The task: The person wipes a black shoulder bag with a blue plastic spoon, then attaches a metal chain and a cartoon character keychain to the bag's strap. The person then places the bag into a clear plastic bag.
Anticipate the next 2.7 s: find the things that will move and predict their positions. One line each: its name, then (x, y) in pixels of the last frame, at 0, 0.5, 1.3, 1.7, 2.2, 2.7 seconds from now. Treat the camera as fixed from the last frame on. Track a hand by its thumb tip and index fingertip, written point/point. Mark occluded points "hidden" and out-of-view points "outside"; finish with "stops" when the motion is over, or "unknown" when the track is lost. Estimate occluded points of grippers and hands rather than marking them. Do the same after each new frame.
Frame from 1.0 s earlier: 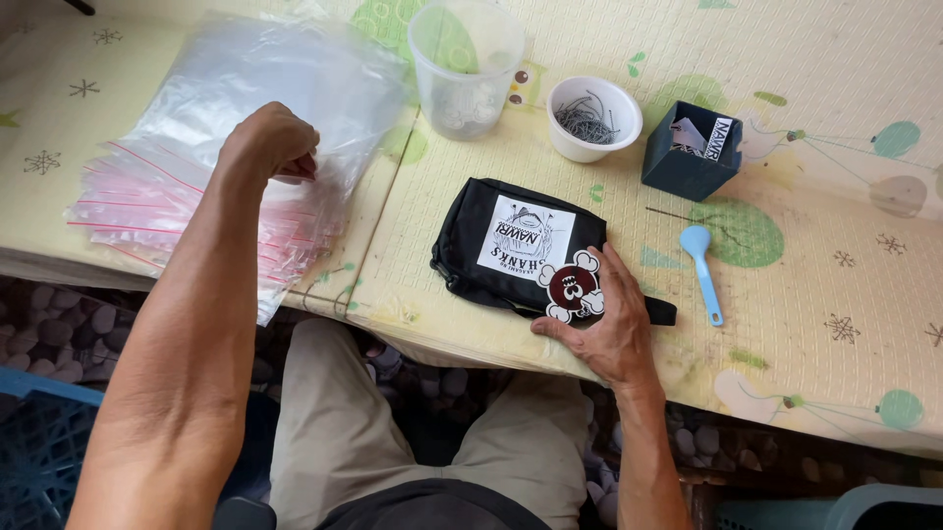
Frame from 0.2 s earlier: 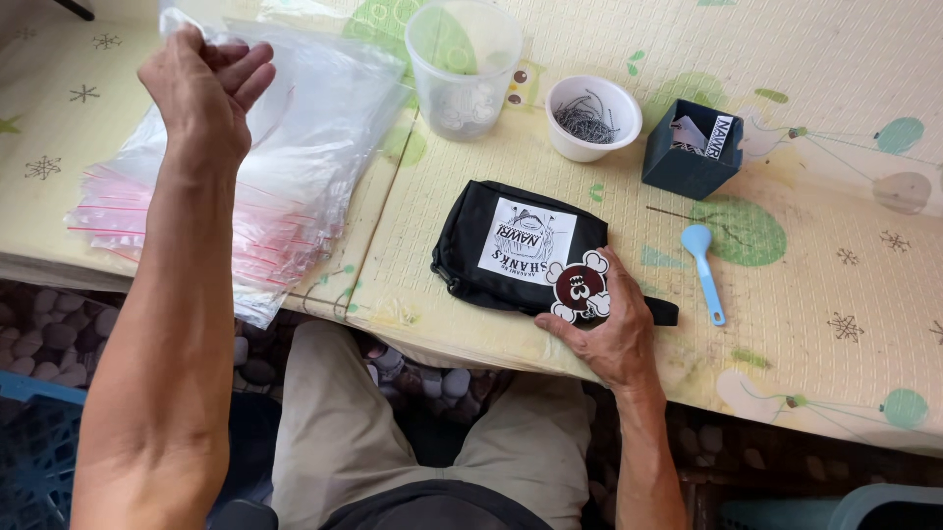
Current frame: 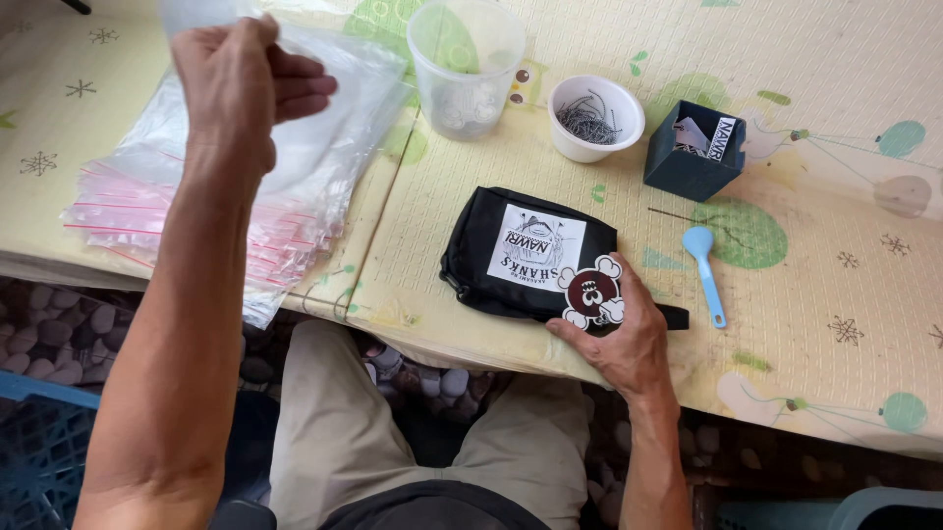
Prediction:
clear zip bag with red seal: (273, 74) (425, 191) (419, 218) (447, 229) (447, 240) (455, 246)
black pouch with stickers: (533, 256) (590, 267) (602, 266) stops
left hand: (269, 24)/(305, 55) (447, 253)/(454, 231) (457, 181)/(446, 196) (480, 186)/(477, 205) (496, 204)/(465, 200) (471, 212)/(454, 206)
right hand: (552, 324)/(615, 256) (602, 339)/(689, 265) (611, 332)/(714, 268) (648, 299)/(682, 287) (505, 246)/(529, 238) (519, 249)/(539, 248)

